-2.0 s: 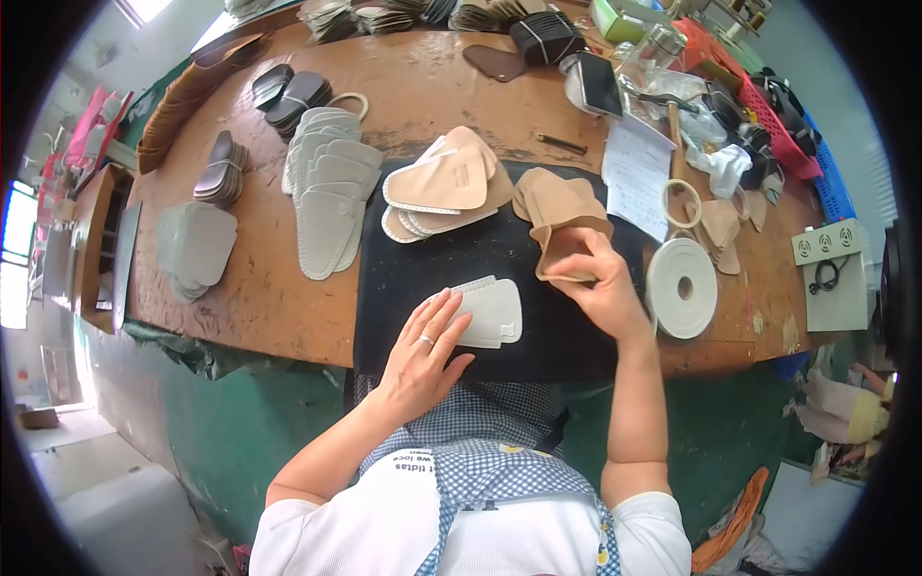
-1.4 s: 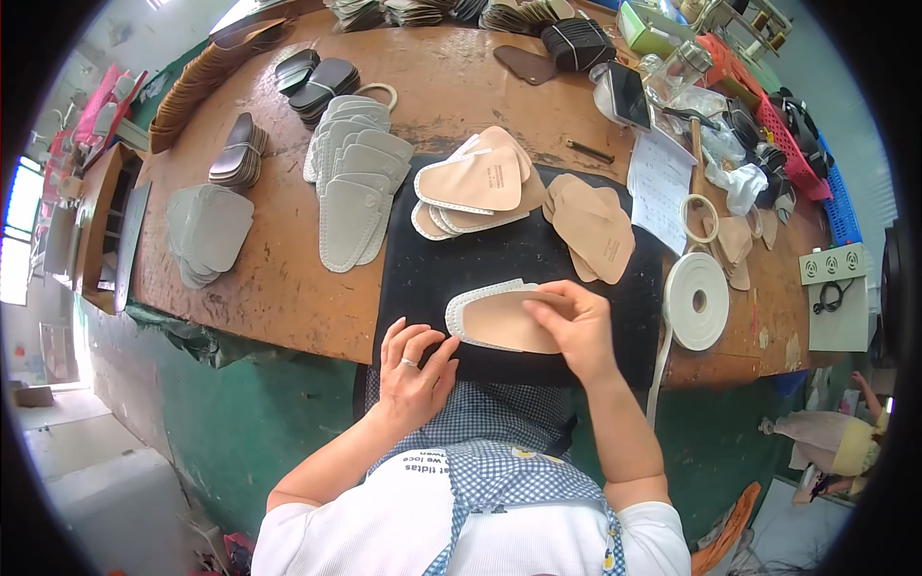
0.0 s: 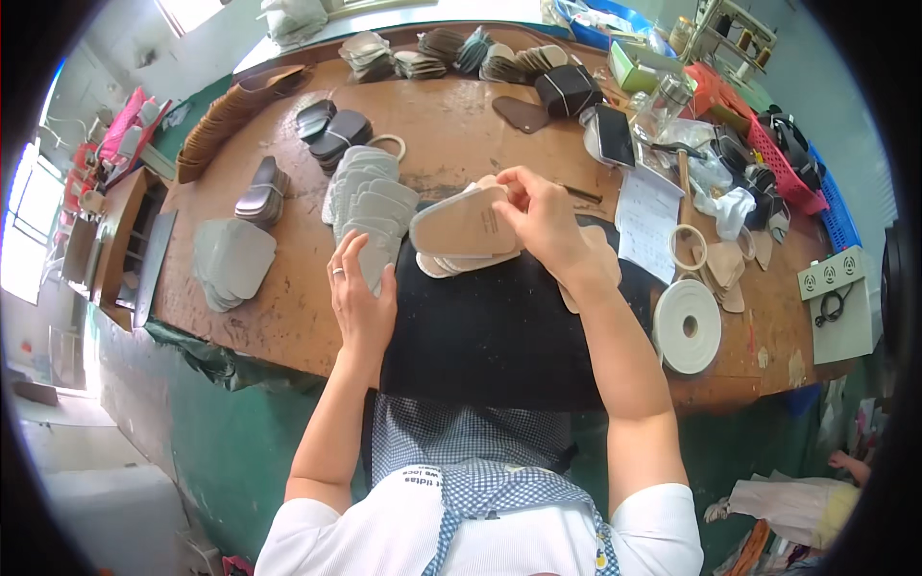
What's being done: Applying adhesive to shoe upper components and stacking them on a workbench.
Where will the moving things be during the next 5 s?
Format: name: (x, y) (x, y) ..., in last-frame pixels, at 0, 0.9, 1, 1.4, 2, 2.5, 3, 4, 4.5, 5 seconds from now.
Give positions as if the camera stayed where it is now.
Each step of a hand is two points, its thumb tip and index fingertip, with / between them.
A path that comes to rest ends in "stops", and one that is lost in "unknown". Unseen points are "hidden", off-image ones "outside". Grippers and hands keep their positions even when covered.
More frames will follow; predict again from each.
grey lining piece: (373, 252) (486, 353) (483, 352) (463, 331) (463, 331) hidden hidden hidden hidden hidden
tan leather piece: hidden (541, 292) (538, 314) (475, 356) (481, 356) (488, 349) (462, 222) stops
grey lining piece: hidden (362, 259) (362, 259) (362, 259) (362, 259) (362, 259) (353, 244) (474, 338) (432, 331) (432, 331)
tan leather piece: hidden hidden hidden hidden hidden hidden hidden (555, 265) (517, 337) (477, 353)
left hand: (392, 272)/(359, 234) (486, 401)/(482, 338) (477, 396)/(474, 337) (430, 388)/(435, 370) (437, 393)/(442, 366) (490, 392)/(480, 319) (364, 262)/(323, 232) (464, 375)/(474, 345) (434, 394)/(440, 373) (433, 398)/(441, 379)
right hand: (496, 207)/(499, 184) (551, 312)/(557, 296) (547, 317)/(549, 308) (484, 343)/(490, 336) (510, 342)/(516, 332) (515, 331)/(522, 328) (532, 216)/(540, 215) (579, 274)/(586, 250) (532, 323)/(527, 306) (482, 340)/(481, 328)

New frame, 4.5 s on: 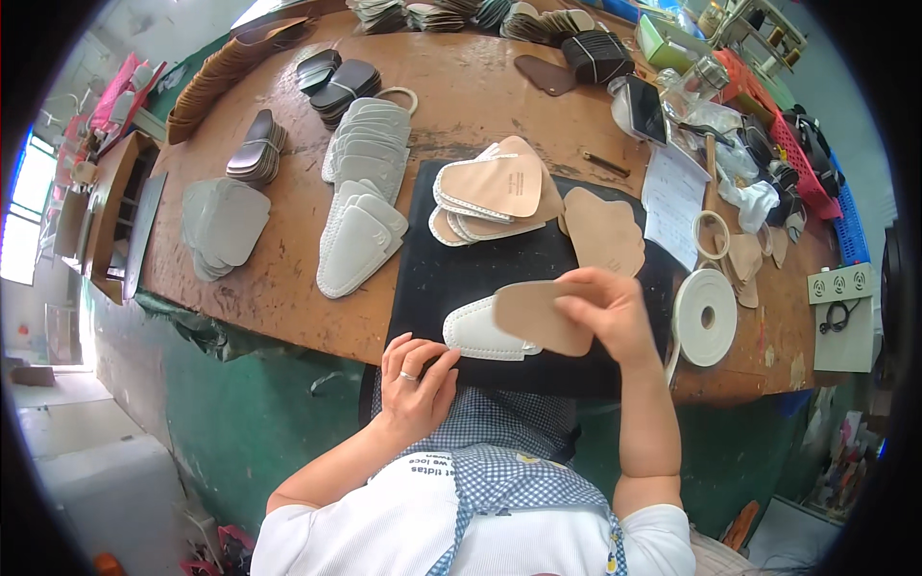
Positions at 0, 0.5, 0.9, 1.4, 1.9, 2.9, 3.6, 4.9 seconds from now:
grey lining piece: (483, 331) (483, 331) (483, 331) (492, 322) (501, 314) (613, 313) hidden hidden
tan leather piece: (543, 317) (498, 330) (499, 328) (511, 327) (488, 327) (551, 291) (498, 230) (433, 180)
left hand: (447, 371)/(457, 350) (445, 374)/(456, 356) (445, 376)/(454, 355) (508, 418)/(536, 330) (475, 313)/(461, 290) (527, 287)/(522, 258) (507, 251)/(494, 220) (354, 264)/(346, 241)
right hand: (560, 304)/(557, 284) (503, 316)/(502, 303) (525, 307)/(526, 286) (545, 296)/(543, 277) (502, 337)/(503, 308) (545, 328)/(545, 325) (537, 280)/(531, 255) (565, 320)/(566, 312)

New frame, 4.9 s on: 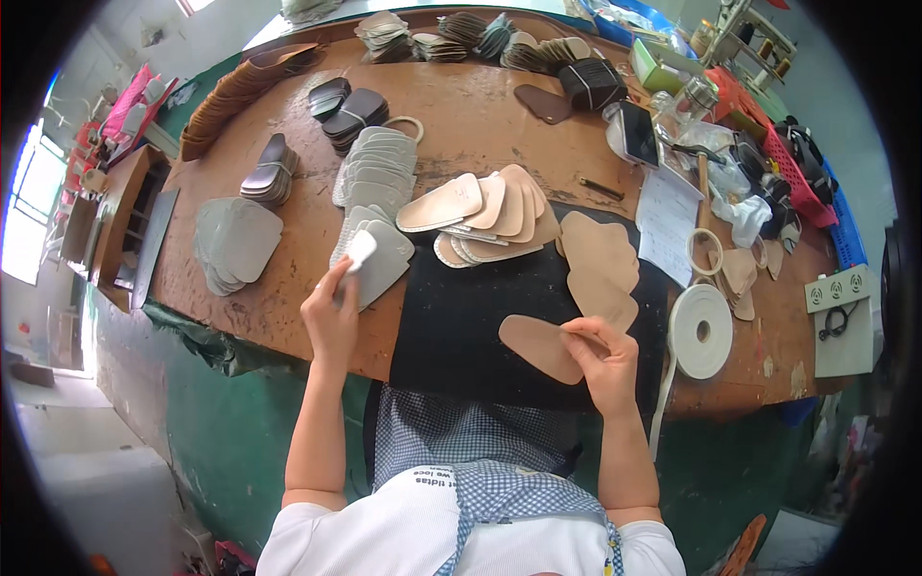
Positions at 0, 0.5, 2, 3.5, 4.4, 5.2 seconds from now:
tan leather piece: (543, 347) (501, 358) (485, 218) stops
grey lining piece: (356, 259) (471, 364) (472, 242) hidden hidden hidden
small stack of grey lining pieces: (377, 259) (377, 259) (377, 259) (400, 339) (397, 335) (412, 347)
left hand: (361, 285)/(354, 263) (465, 402)/(472, 385) (373, 290)/(347, 267) (356, 297)/(343, 274) (378, 269)/(364, 250) (357, 254)/(345, 232)
right hand: (563, 337)/(563, 330) (517, 340)/(519, 330) (541, 191)/(541, 173) (417, 324)/(410, 313) (417, 338)/(411, 323) (422, 346)/(419, 329)

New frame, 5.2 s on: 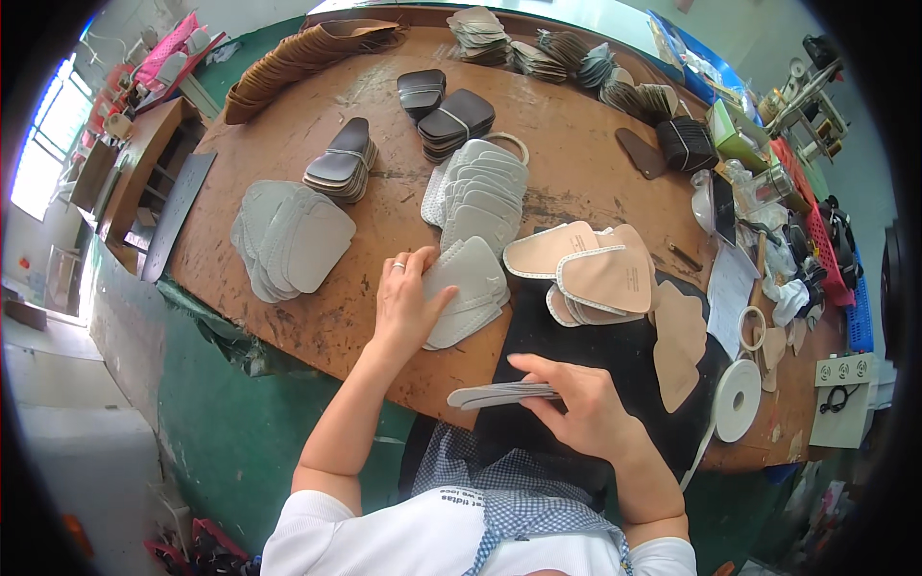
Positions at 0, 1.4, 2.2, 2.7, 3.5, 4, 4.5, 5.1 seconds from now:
small stack of grey lining pieces: (501, 395) (502, 388) (498, 401) (500, 410) (505, 396) (523, 400) (432, 324) (458, 355)
large fanned pile of grey lining pieces: (477, 192) (477, 192) (477, 192) (477, 192) (477, 192) (498, 160) (500, 139) (515, 142)
large bundle of dark leather pieces: (455, 122) (455, 122) (455, 122) (455, 122) (455, 122) (467, 109) (466, 85) (466, 85)
left hand: (445, 281)/(436, 254) (432, 303)/(419, 281) (452, 319)/(439, 308) (450, 308)/(432, 285) (476, 309)/(485, 265) (451, 212)/(491, 181) (432, 180)/(431, 140) (474, 159)/(463, 132)
right hand: (523, 401)/(528, 386) (525, 409)/(521, 386) (530, 422)/(536, 406) (521, 416)/(523, 389) (526, 410)/(538, 395) (539, 413)/(545, 370) (436, 314)/(432, 278) (492, 367)/(496, 346)

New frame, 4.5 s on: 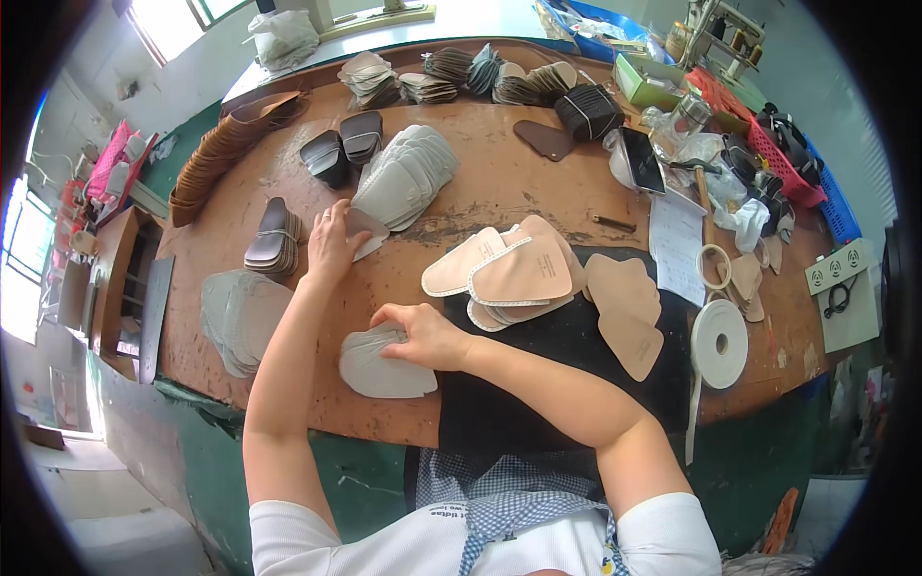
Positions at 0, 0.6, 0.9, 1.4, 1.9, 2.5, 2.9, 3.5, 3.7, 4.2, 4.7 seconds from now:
small stack of grey lining pieces: (386, 363) (397, 385) (414, 401) (446, 393) (450, 401) (437, 395) (459, 386) (441, 404) (398, 400) (402, 377) (402, 377)
grey lining piece: hidden hidden hidden hidden hidden hidden hidden hidden hidden (444, 380) (540, 400)
tan leather piece: (631, 344) (631, 344) (631, 344) (631, 344) (631, 344) (631, 344) (631, 344) (631, 344) (631, 344) (620, 331) (612, 377)
grey lining piece: hidden hidden hidden hidden hidden hidden (383, 199) (400, 278) (350, 323) (361, 337) (361, 337)
left hand: (358, 233)/(347, 197) (384, 205)/(369, 183) (362, 210)/(346, 196) (417, 371)/(413, 370) (367, 203)/(344, 178) (320, 217)/(299, 206) (369, 219)/(361, 211) (371, 289)/(362, 275) (331, 337)/(326, 327) (405, 398)/(401, 375) (510, 416)/(508, 392)
right hand: (383, 354)/(372, 323) (431, 388)/(425, 369) (433, 414)/(430, 388) (462, 403)/(475, 389) (459, 419)/(467, 399) (449, 411)/(447, 388) (472, 400)/(473, 376) (453, 401)/(450, 371) (390, 381)/(382, 348) (600, 341)/(606, 332) (620, 373)/(631, 366)

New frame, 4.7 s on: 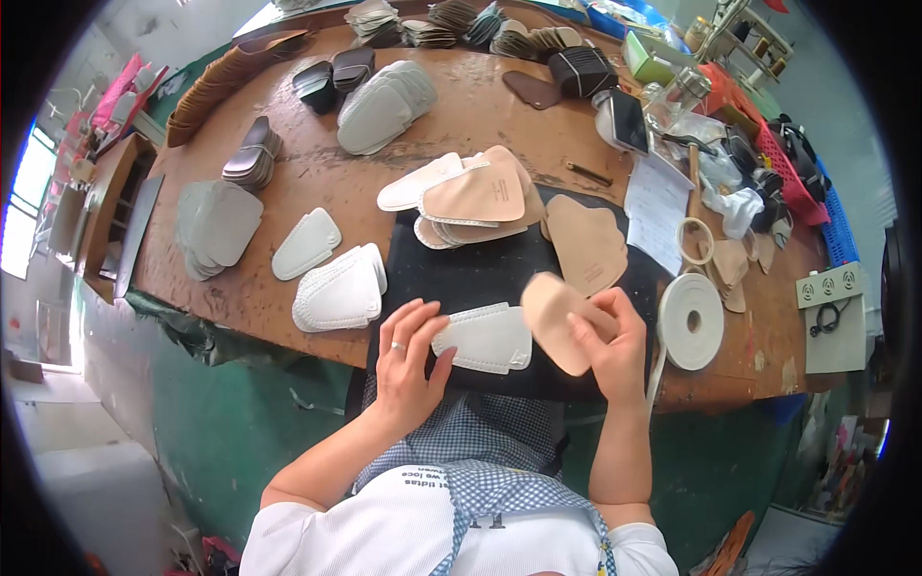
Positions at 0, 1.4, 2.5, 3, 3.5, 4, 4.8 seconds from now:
grey lining piece: (483, 338) (442, 330) hidden hidden hidden hidden hidden
tan leather piece: (562, 323) (500, 344) (468, 200) stops
grey lining piece: (305, 243) (305, 243) (320, 238) (309, 232) (464, 322) (442, 300) (442, 300)
tan leather piece: (588, 249) (588, 249) (588, 249) (574, 239) (574, 252) (450, 323) (461, 319)
left hand: (446, 348)/(443, 316) (511, 423)/(511, 318) (298, 246)/(285, 228) (288, 256)/(278, 247) (444, 339)/(434, 298) (418, 373)/(422, 354) (418, 372)/(423, 357)
right hand: (570, 319)/(584, 314) (518, 320)/(526, 309) (424, 193)/(428, 146) (580, 235)/(592, 225) (599, 259)/(608, 260) (465, 310)/(474, 295) (499, 301)/(506, 282)

